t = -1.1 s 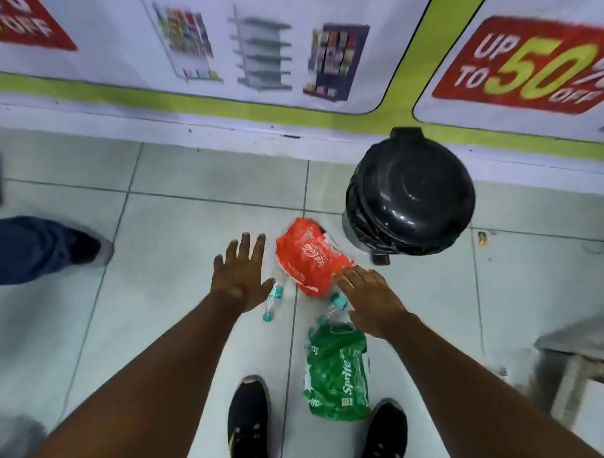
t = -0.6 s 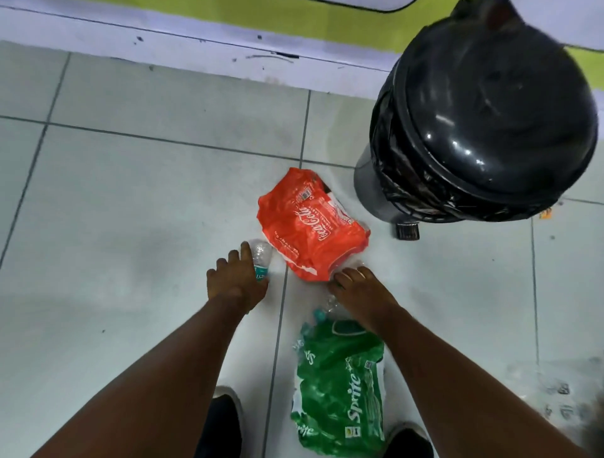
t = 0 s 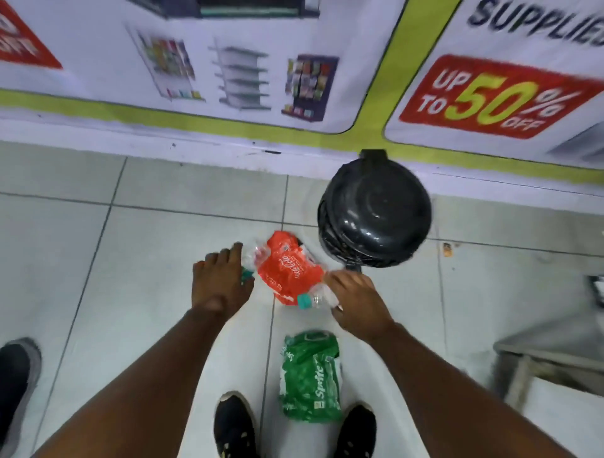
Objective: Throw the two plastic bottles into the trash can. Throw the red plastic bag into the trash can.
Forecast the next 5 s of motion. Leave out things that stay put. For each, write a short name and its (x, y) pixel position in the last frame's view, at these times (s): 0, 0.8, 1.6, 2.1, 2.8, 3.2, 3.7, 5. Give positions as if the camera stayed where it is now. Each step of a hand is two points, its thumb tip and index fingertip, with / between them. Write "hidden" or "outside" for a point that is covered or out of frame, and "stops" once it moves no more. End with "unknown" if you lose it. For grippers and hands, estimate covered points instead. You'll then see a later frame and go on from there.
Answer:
clear plastic bottle with teal label: (248, 264) hidden outside outside (301, 80) (373, 134) (455, 174) (368, 234)
clear plastic bottle with teal label: (323, 297) outside (484, 93) (439, 176) (381, 212) (358, 222) stops

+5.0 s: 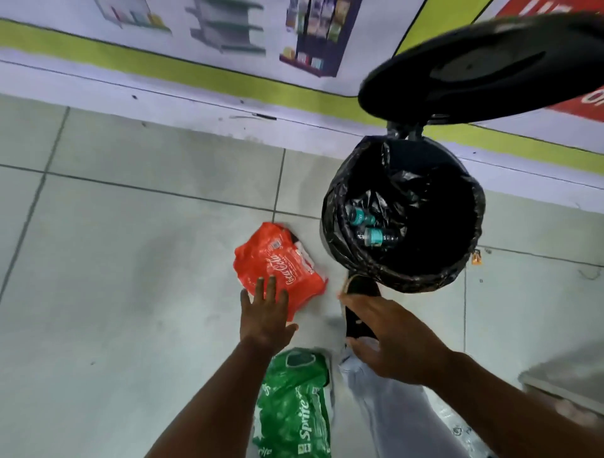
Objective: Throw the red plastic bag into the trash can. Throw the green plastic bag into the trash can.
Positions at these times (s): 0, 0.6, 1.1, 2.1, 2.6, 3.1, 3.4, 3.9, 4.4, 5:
red Coca-Cola plastic bag: (278, 267) (286, 270) (268, 224) (393, 216) stops
green Sprite plastic bag: (293, 404) (293, 404) (293, 404) (293, 404) (293, 404) (293, 404) (289, 416) (281, 409) (291, 301) outside
left hand: (299, 324)/(283, 283) (278, 292)/(275, 286) (235, 205)/(235, 192) (527, 153)/(523, 57) (354, 169)/(338, 53) (233, 318)/(221, 272) (236, 315)/(228, 274) (236, 286)/(228, 242) (237, 182)/(220, 54) (401, 46)/outside
right hand: (348, 338)/(338, 291) (342, 311)/(335, 269) (540, 191)/(560, 101) outside (491, 273)/(491, 196) (314, 377)/(311, 354) (309, 364)/(306, 359) (296, 379)/(298, 373) (356, 334)/(354, 327) outside

